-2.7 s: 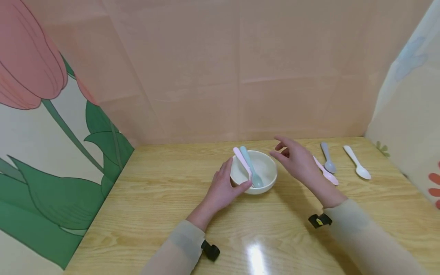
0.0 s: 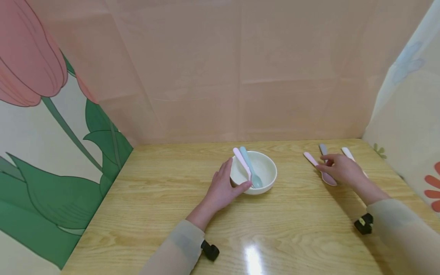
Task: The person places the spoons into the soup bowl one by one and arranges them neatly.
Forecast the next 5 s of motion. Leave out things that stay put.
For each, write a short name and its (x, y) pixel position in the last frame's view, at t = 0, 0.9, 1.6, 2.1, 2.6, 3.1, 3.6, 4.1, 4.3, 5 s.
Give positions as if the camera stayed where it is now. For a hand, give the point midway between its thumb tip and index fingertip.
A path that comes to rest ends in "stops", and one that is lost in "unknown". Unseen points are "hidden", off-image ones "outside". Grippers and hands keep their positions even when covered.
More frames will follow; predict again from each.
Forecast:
pink plastic spoon: (320, 169) (321, 169) (320, 168) (321, 164) (319, 159) (311, 152) (300, 150) (289, 148) (286, 148) (273, 151)
right hand: (327, 162) (326, 167) (326, 168) (327, 163) (325, 158) (316, 149) (305, 147) (295, 145) (292, 144) (279, 144)

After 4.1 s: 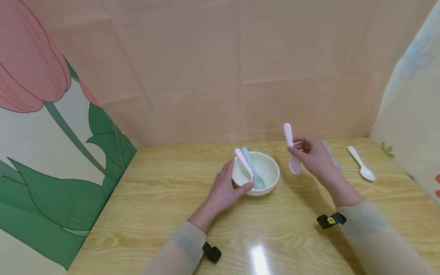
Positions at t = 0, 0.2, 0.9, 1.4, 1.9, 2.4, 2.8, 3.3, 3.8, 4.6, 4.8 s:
pink plastic spoon: (291, 148) (287, 148) (274, 152) (266, 155) (263, 158) (261, 161) (260, 162) (258, 164) (256, 165) stops
right hand: (298, 145) (294, 144) (281, 144) (273, 144) (270, 147) (269, 150) (267, 151) (263, 153) stops

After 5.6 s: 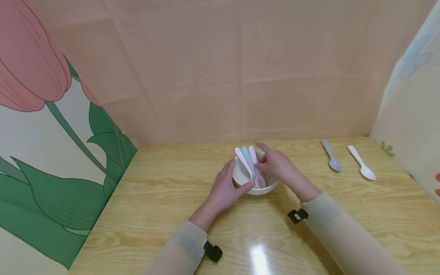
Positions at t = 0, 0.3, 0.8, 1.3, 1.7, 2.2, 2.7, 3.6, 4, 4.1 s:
right hand: (263, 155) (266, 152) (273, 147) (281, 141) (290, 137) (299, 134) (308, 134) (331, 131) (334, 134) (335, 135)

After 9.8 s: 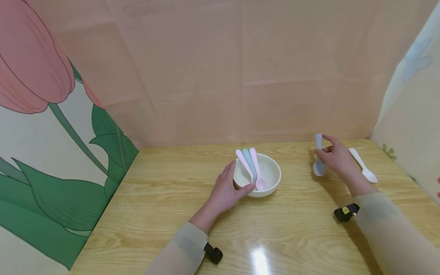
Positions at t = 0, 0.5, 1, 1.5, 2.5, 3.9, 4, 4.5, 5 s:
gray plastic spoon: (319, 155) (311, 152) (302, 149) (293, 149) (279, 151) (266, 161) (266, 162) (264, 164) (264, 166)
right hand: (328, 141) (322, 137) (312, 134) (304, 133) (289, 134) (273, 146) (273, 147) (272, 151) (271, 152)

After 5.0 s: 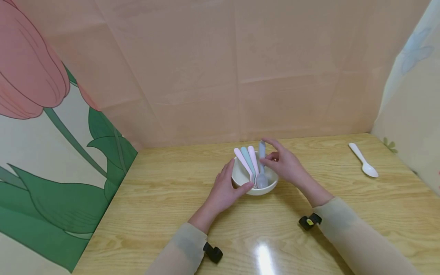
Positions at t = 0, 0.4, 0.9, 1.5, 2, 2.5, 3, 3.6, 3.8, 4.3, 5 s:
right hand: (270, 150) (269, 151) (268, 152) (268, 153) (268, 155) (268, 154) (273, 148) (283, 140) (288, 138) (305, 136) (330, 134)

